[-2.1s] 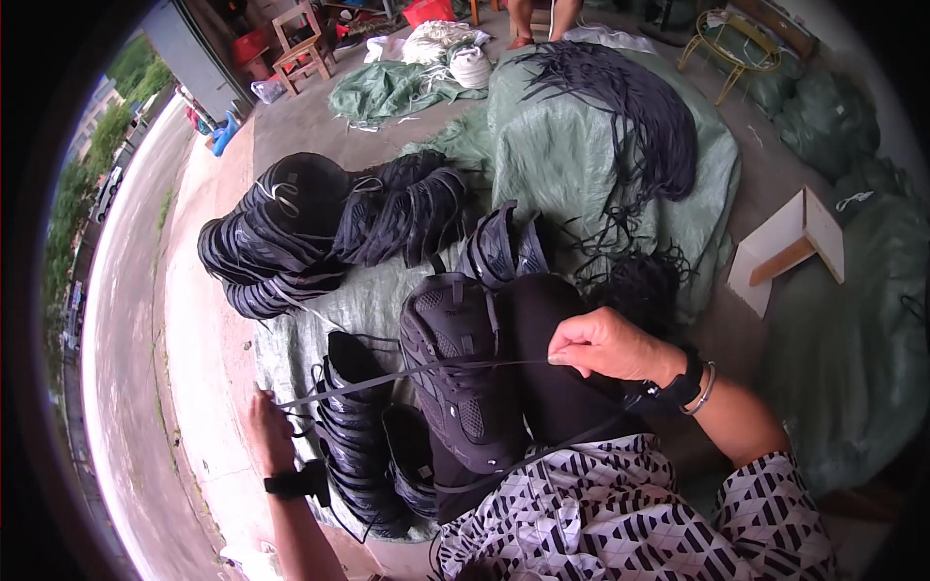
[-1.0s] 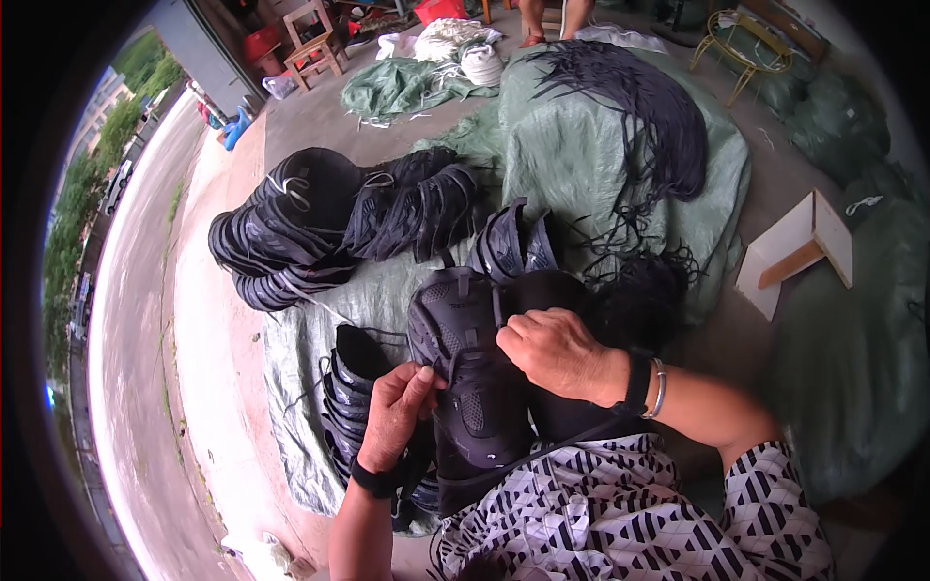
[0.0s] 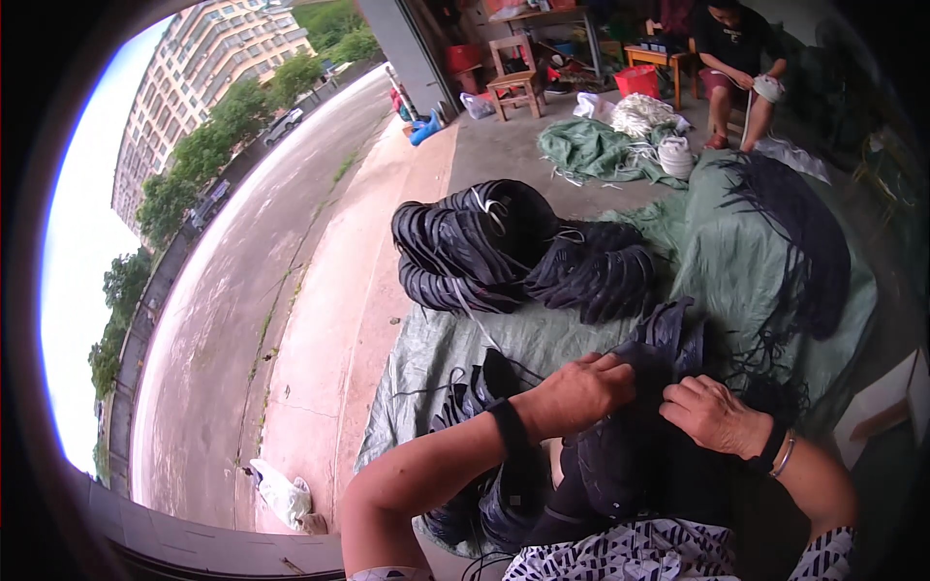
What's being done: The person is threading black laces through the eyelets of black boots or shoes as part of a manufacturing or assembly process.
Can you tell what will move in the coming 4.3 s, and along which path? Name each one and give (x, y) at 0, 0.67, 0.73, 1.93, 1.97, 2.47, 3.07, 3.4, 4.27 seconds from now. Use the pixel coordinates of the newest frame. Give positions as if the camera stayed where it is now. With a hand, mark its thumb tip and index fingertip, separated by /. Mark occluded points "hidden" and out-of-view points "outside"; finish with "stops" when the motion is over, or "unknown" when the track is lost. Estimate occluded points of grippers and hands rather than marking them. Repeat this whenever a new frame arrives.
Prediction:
black shoelace: (639, 399) (657, 384) (655, 384) (635, 407) (635, 409) (646, 403) (671, 385) (663, 392) (629, 404)
left hand: (611, 402)/(625, 391) (633, 397)/(631, 390) (633, 395)/(627, 389) (611, 389)/(610, 387) (611, 390)/(609, 387) (621, 398)/(630, 388) (631, 410)/(641, 402) (642, 413)/(646, 405) (608, 391)/(604, 383)
right hand: (681, 416)/(673, 412) (674, 405)/(678, 406) (675, 405)/(680, 405) (679, 387)/(671, 388) (678, 388)/(669, 388) (678, 387)/(664, 380) (684, 375)/(679, 371) (669, 376)/(668, 377) (651, 397)/(654, 396)

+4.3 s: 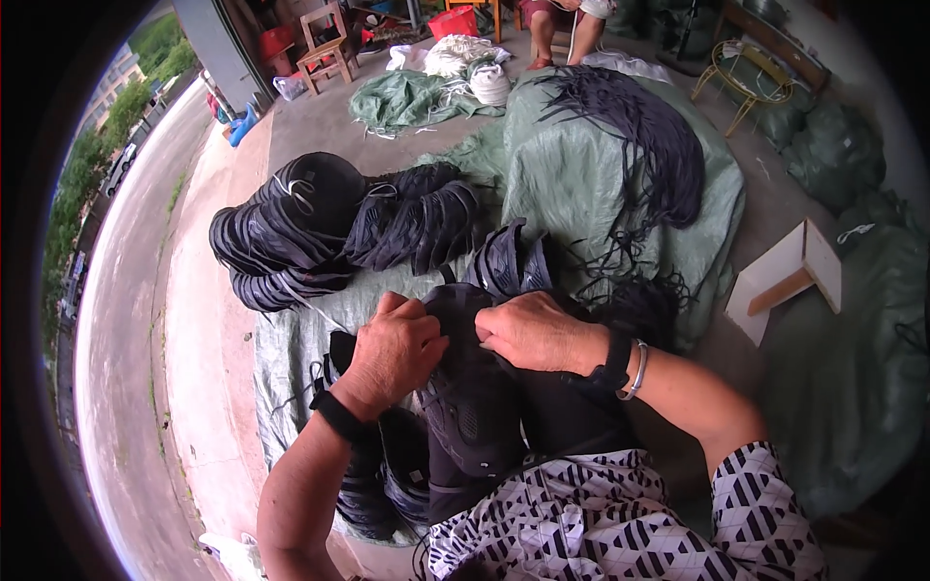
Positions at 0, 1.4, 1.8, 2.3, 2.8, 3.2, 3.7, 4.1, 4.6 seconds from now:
left hand: (437, 346)/(429, 339) (445, 351)/(434, 358) (405, 362)/(425, 379) (194, 403)/(201, 390) (428, 373)/(420, 351) (420, 359)/(415, 355) (426, 373)/(414, 374) (407, 353)/(403, 358) (393, 339)/(396, 332)
right hand: (488, 339)/(492, 336) (496, 305)/(512, 309) (499, 353)/(515, 353) (749, 256)/(745, 266) (676, 245)/(663, 231) (512, 335)/(512, 326) (558, 322)/(561, 312) (529, 357)/(527, 354) (522, 362)/(524, 355)

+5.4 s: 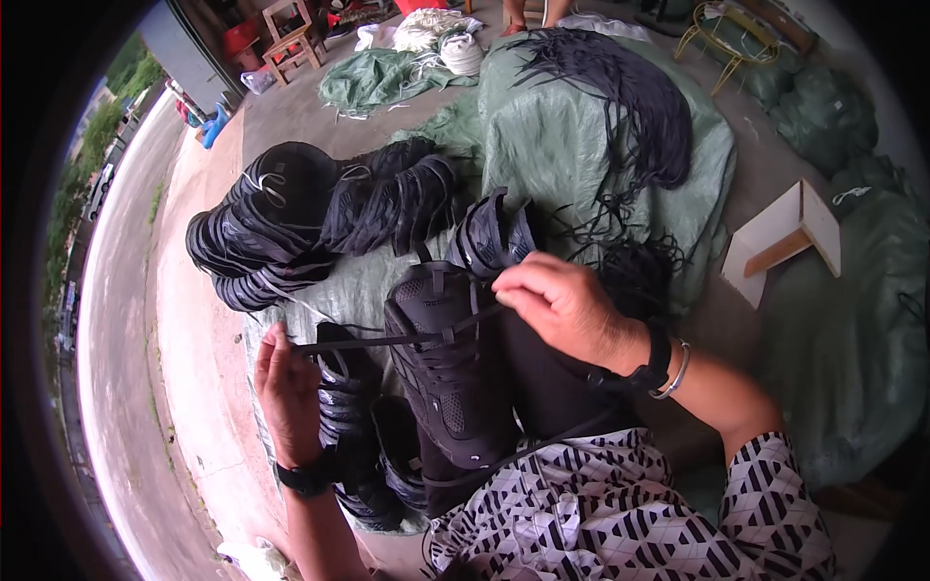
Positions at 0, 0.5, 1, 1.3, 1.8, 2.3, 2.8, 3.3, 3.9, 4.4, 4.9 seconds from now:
black shoe upper: (448, 363) (441, 368) (449, 366) (448, 364) (446, 365) (447, 363) (448, 367) (450, 361) (445, 335) (444, 343) (450, 331)
black shoelace: (440, 336) (434, 346) (443, 338) (446, 340) (441, 342) (443, 339) (439, 345) (446, 343) (443, 312) (434, 325) (347, 211)
left hand: (275, 334)/(281, 329) (337, 371)/(344, 371) (353, 343)/(353, 325) (387, 366)/(396, 394) (387, 364)/(397, 377) (398, 348)/(399, 363) (400, 344)/(396, 322) (417, 352)/(404, 342) (401, 270)/(421, 278) (411, 286)/(421, 272) (457, 302)/(459, 291)
right hand: (502, 305)/(501, 294) (579, 321)/(576, 323) (504, 304)/(496, 299) (503, 323)/(506, 327) (496, 328)/(496, 325) (501, 326)/(504, 326) (497, 322)/(489, 320) (488, 333)/(490, 328) (431, 232)/(438, 252) (447, 303)/(455, 300) outside

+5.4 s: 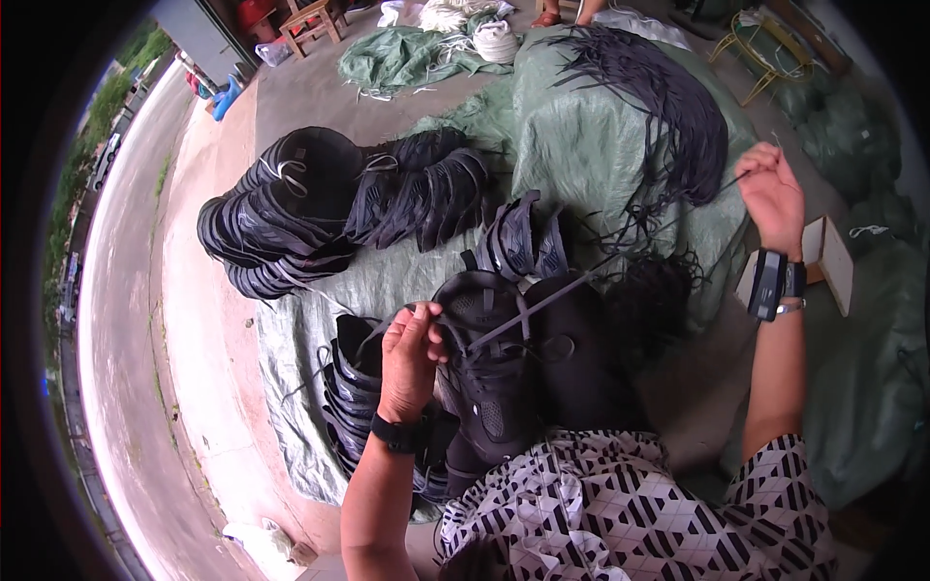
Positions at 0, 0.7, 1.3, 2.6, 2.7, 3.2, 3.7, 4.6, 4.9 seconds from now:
black shoe upper: (488, 366) (491, 363) (490, 366) (507, 321) (513, 327) (483, 356) (488, 361) stops
black shoelace: (501, 331) (497, 336) (500, 334) hidden hidden (479, 336) (482, 346) stops
left hand: (419, 306)/(437, 308) (456, 349)/(462, 342) (447, 363)/(444, 347) (503, 328)/(492, 340) (470, 313)/(491, 340) (315, 341)/(333, 323) (209, 394)/(208, 362) (425, 345)/(427, 334) (436, 355)/(440, 368)
right hand: (777, 149)/(774, 155) (552, 320)/(543, 299) (564, 284)/(568, 279) (559, 308)/(552, 300) (570, 309)/(567, 304) (544, 332)/(536, 322) (726, 300)/(719, 286) (537, 327)/(537, 328) (523, 330)/(528, 325)

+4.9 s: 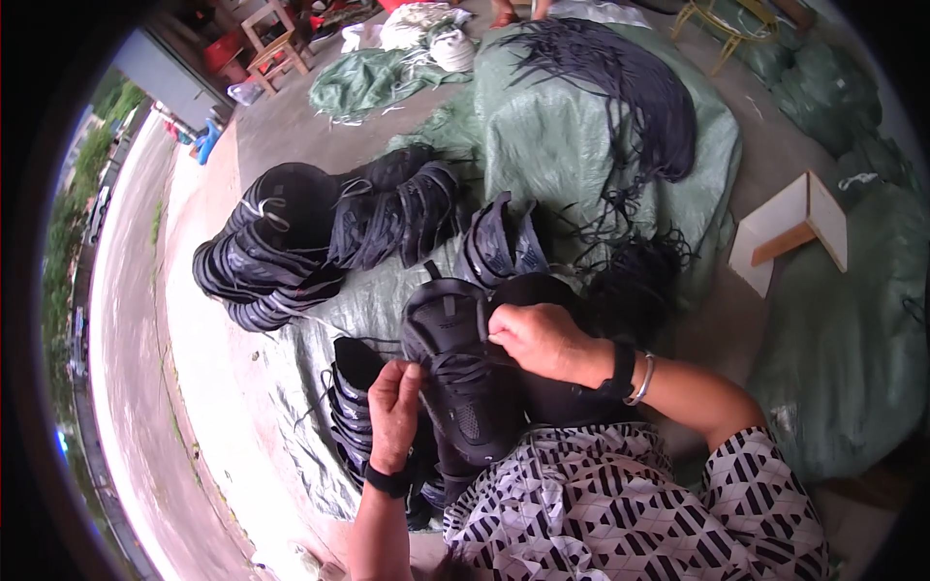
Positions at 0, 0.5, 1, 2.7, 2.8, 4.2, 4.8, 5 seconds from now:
black shoelace: (458, 360) (461, 359) (456, 355) (443, 344) (443, 344) (452, 360) (457, 358) (468, 354)
left hand: (416, 367)/(423, 380) (423, 354)/(425, 366) (424, 352)/(424, 337) (327, 338)/(346, 337) (328, 343)/(347, 341) (274, 365)/(276, 340) (387, 353)/(399, 347) (402, 349)/(416, 357)
right hand: (498, 334)/(502, 330) (506, 335)/(506, 331) (500, 336)/(502, 332) (654, 149)/(634, 152) (656, 159)/(639, 162) (496, 322)/(490, 314) (458, 291)/(470, 290) (472, 181)/(479, 188)

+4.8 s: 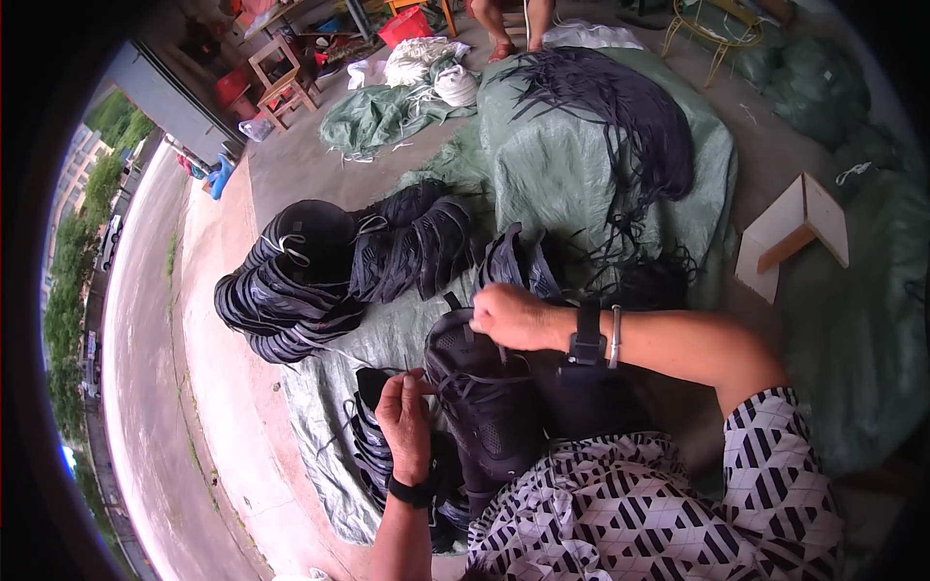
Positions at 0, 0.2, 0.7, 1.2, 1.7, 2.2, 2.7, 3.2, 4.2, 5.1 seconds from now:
black shoe upper: (482, 394) (487, 392) (483, 394) (482, 395) (484, 393) (483, 395) (486, 394) (485, 393) (485, 393) (451, 419)
black shoelace: (477, 381) (487, 376) (478, 383) (479, 381) (481, 377) (478, 375) (477, 380) (483, 375) (480, 377) (440, 404)
left hand: (410, 378)/(421, 372) (425, 373)/(438, 381) (428, 377)/(439, 391) (438, 381)/(445, 395) (442, 374)/(445, 395) (441, 365)/(441, 384) (440, 369)/(444, 383) (442, 398)/(446, 412) (404, 373)/(428, 374) (368, 375)/(379, 364)
right hand: (475, 317)/(486, 316) (482, 214)/(489, 220) (510, 355)/(529, 361) (521, 343)/(507, 351) (538, 369)/(540, 371) (468, 312)/(488, 315) (459, 361)/(454, 357) (532, 294)/(538, 289) (518, 354)/(528, 345) (496, 378)/(470, 361)

